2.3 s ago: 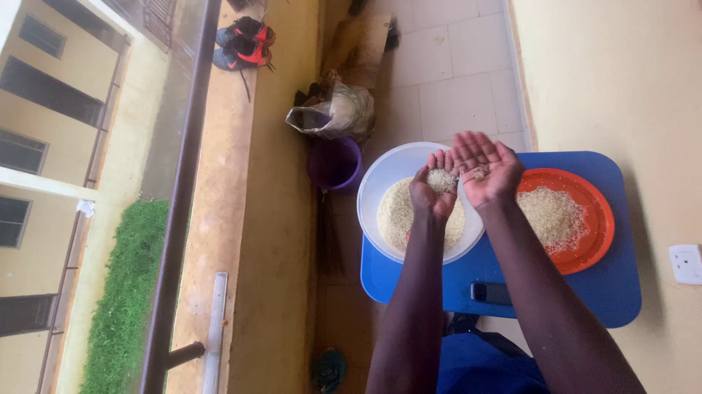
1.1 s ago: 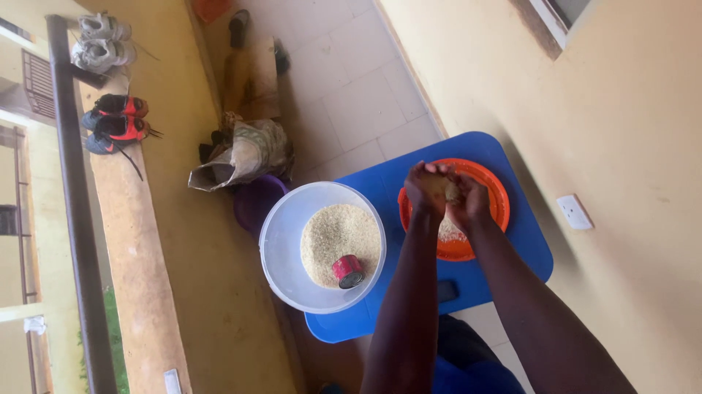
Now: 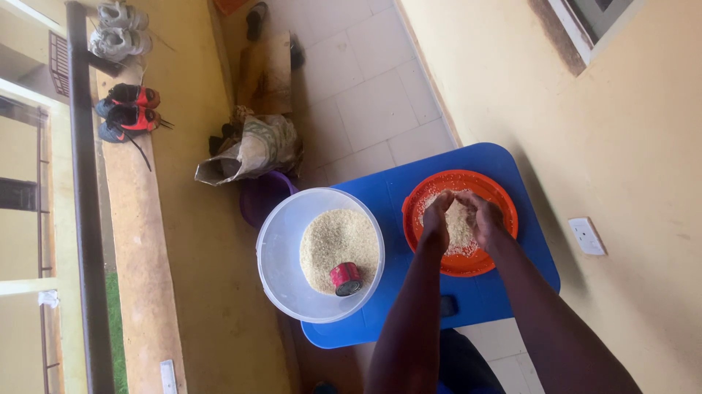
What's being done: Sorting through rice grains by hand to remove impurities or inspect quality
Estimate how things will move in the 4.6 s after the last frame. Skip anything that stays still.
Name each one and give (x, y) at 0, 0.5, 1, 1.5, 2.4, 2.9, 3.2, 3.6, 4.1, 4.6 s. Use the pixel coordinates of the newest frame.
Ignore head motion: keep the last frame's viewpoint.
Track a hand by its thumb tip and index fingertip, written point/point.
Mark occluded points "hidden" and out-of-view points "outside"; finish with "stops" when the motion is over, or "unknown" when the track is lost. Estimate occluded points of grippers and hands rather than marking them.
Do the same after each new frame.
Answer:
handful of rice grains: hidden hidden hidden hidden hidden (314, 243) (305, 235) (295, 239) (308, 229) (304, 231)
left hand: (443, 196)/(449, 189) (440, 199)/(440, 207) (428, 198)/(425, 201) (355, 189)/(376, 175) (299, 244)/(308, 239) (288, 251)/(307, 254) (298, 234)/(301, 236) (297, 230)/(298, 230) (295, 234)/(294, 232) (293, 232)/(293, 233)
right hand: (469, 190)/(459, 192) (492, 226)/(496, 221) (475, 209)/(481, 201) (397, 184)/(390, 180) (345, 215)/(345, 217) (310, 230)/(311, 231) (298, 220)/(294, 221) (288, 217)/(281, 220) (301, 205)/(293, 211) (298, 206)/(288, 212)

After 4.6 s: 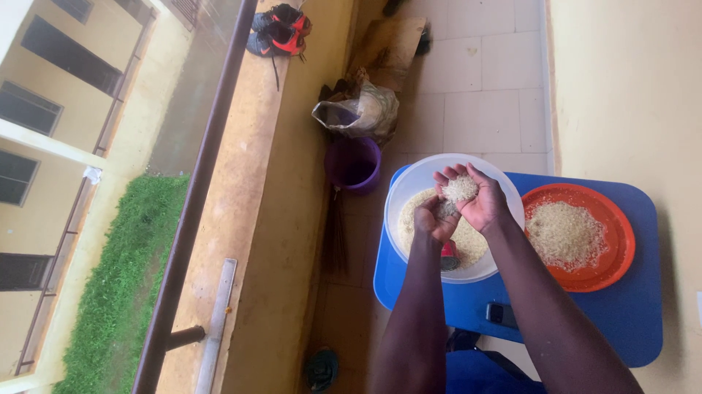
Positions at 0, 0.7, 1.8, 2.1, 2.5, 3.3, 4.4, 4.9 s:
handful of rice grains: (458, 192) (460, 191) (462, 189) (462, 189) (460, 191) (450, 204) (440, 202) (451, 196)
left hand: (440, 189)/(443, 190) (442, 188)/(446, 188) (443, 188)/(444, 189) (438, 192)/(445, 186) (443, 189)/(448, 187) (444, 188)/(449, 185) (432, 187)/(436, 190) (434, 167)/(445, 175)
right hand: (469, 165)/(457, 167) (467, 162)/(451, 162) (471, 160)/(453, 162) (476, 159)/(452, 156) (470, 161)/(446, 157) (470, 169)/(441, 164) (486, 189)/(469, 191) (469, 188)/(462, 184)

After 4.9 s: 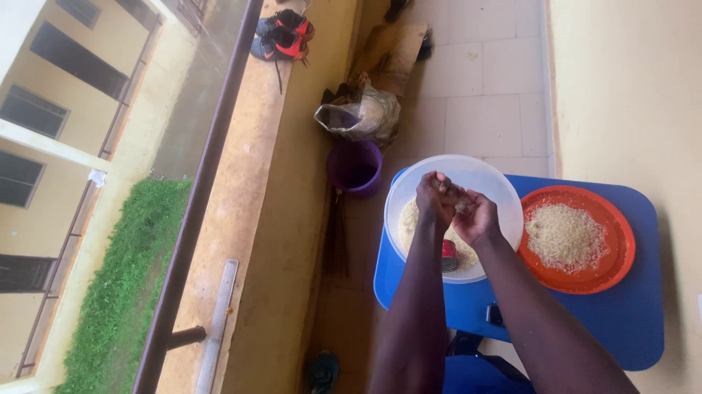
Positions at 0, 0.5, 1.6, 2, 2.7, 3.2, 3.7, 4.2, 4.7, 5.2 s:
handful of rice grains: (450, 197) (458, 208) (462, 210) (464, 209) (464, 212) (465, 211) (472, 208) (459, 193) (455, 191) (455, 188)
left hand: (434, 169)/(444, 176) (438, 169)/(437, 186) (440, 169)/(438, 187) (442, 168)/(441, 186) (448, 168)/(446, 187) (451, 169)/(447, 187) (415, 178)/(420, 184) (441, 187)/(444, 185) (442, 186)/(443, 184) (439, 179)/(446, 176)
right hand: (468, 189)/(461, 185) (463, 192)/(463, 191) (463, 195)/(460, 193) (459, 194)/(461, 192) (464, 198)/(457, 194) (463, 194)/(455, 190) (477, 192)/(464, 185) (464, 160)/(456, 175) (459, 150)/(456, 170) (460, 151)/(449, 165)

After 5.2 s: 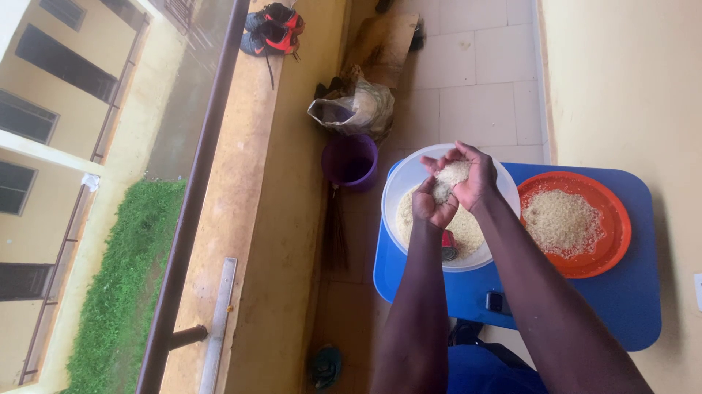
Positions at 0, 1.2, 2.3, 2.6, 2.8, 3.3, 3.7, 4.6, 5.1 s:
handful of rice grains: (451, 177) (444, 188) (439, 190) (443, 185) (451, 190) (455, 188) (458, 188) (460, 185) (472, 182)
left hand: (435, 169)/(441, 165) (437, 174)/(444, 169) (431, 176)/(433, 175) (433, 168)/(435, 176) (434, 163)/(436, 175) (439, 159)/(445, 162) (440, 150)/(448, 161) (442, 148)/(451, 157) (421, 163)/(426, 163)
right hand: (454, 139)/(444, 153) (452, 138)/(432, 141) (484, 163)/(467, 159) (470, 175)/(456, 172) (471, 175)/(457, 172) (469, 175)/(458, 172) (467, 174)/(458, 172) (462, 168)/(458, 166) (478, 168)/(465, 165)

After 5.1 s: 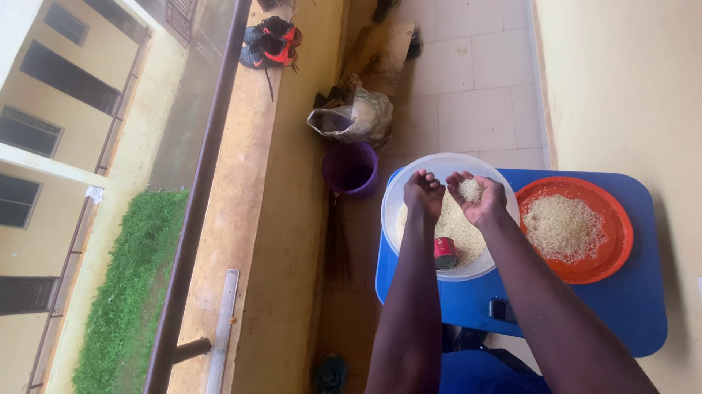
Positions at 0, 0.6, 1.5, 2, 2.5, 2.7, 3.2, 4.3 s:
handful of rice grains: (469, 190) (487, 166) (516, 161) (536, 160) (526, 163) (519, 166) (509, 167) (581, 174)
left hand: (418, 172)/(424, 172) (467, 160)/(469, 156) (495, 155)/(500, 155) (515, 154)/(523, 152) (507, 157)/(513, 154) (500, 160)/(507, 154) (493, 157)/(498, 154) (549, 156)/(552, 156)
right hand: (475, 177)/(462, 173) (500, 136)/(487, 141) (532, 130)/(521, 132) (557, 127)/(543, 132) (544, 135)/(524, 132) (538, 141)/(521, 138) (532, 141)/(514, 136) (617, 155)/(601, 136)

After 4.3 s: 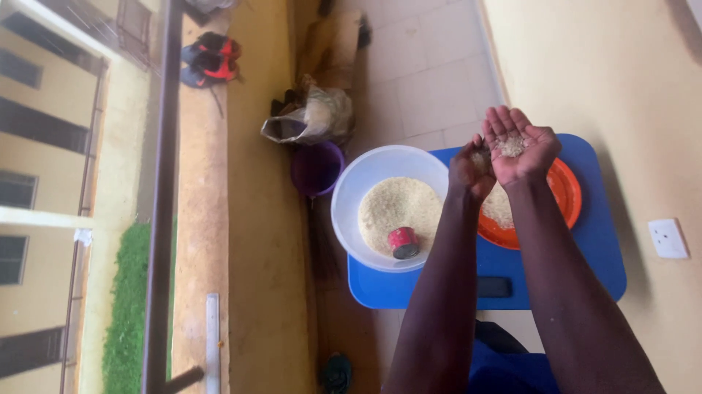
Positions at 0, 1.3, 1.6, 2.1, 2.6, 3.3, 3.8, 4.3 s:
handful of rice grains: hidden hidden hidden hidden (389, 213) (387, 190) (389, 179) (391, 173)
left hand: (477, 134)/(477, 134) (513, 157)/(506, 180) (480, 145)/(501, 141) (354, 194)/(373, 179) (351, 210)/(369, 198) (369, 194)/(378, 193) (373, 184)/(381, 178) (374, 176)/(378, 169)
right hand: (531, 125)/(513, 109) (535, 160)/(525, 165) (524, 141)/(516, 136) (406, 180)/(399, 182) (397, 200)/(400, 204) (377, 168)/(368, 172) (383, 146)/(381, 157) (388, 138)/(384, 152)

